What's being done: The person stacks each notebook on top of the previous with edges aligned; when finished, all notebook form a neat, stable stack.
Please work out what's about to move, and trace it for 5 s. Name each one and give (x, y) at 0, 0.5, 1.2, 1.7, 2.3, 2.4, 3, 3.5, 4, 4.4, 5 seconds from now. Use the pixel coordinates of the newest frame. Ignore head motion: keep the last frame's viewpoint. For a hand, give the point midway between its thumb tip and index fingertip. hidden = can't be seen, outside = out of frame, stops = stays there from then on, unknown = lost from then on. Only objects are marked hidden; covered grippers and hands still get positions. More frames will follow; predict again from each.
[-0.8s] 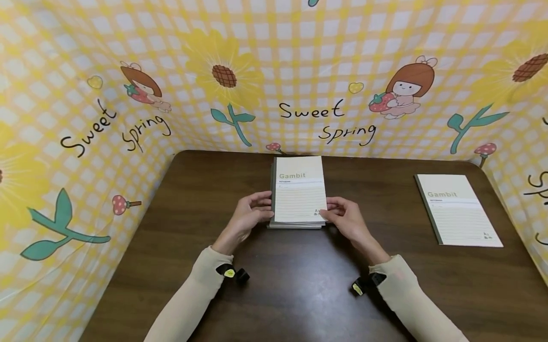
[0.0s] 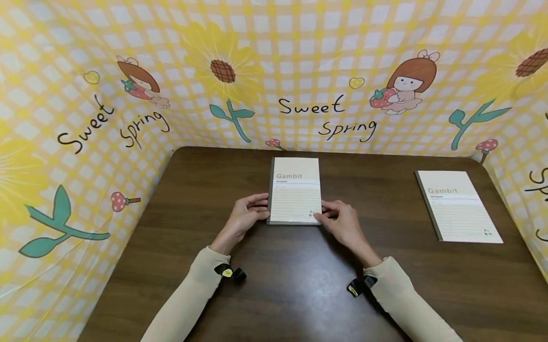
left hand: (260, 204) (260, 204) (260, 206) (260, 206) (260, 202) (263, 202) (312, 213) (358, 225) (398, 235) (421, 243) (427, 247)
right hand: (308, 208) (308, 208) (308, 208) (307, 209) (317, 210) (325, 213) (381, 223) (429, 232) (467, 236) (469, 235) (464, 240)

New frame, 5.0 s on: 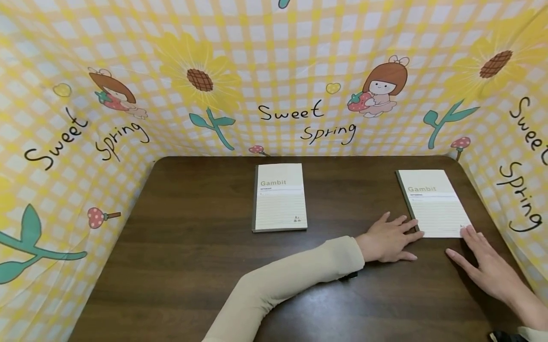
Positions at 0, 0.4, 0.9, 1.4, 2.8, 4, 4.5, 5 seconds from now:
cream Gambit notebook: (434, 203) (425, 205) (400, 209) (375, 213) (362, 218) (365, 231) (354, 220) (317, 203)
left hand: (411, 245) (400, 249) (374, 253) (349, 260) (331, 231) (327, 241) (316, 231) (281, 218)
right hand: (444, 236) (430, 243) (405, 249) (381, 255) (383, 237) (379, 250) (368, 238) (331, 220)

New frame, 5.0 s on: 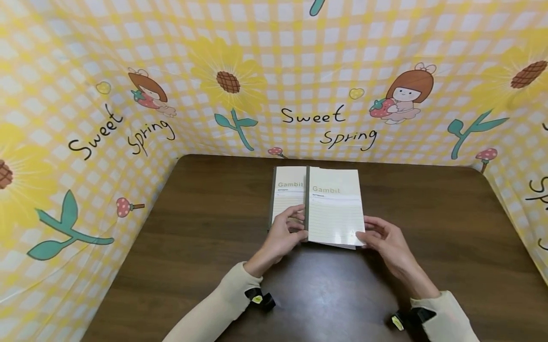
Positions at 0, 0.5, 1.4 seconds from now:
cream Gambit notebook: (335, 206) (306, 199) (296, 198)
left hand: (297, 219) (271, 213) (263, 209)
right hand: (347, 225) (319, 214) (309, 212)

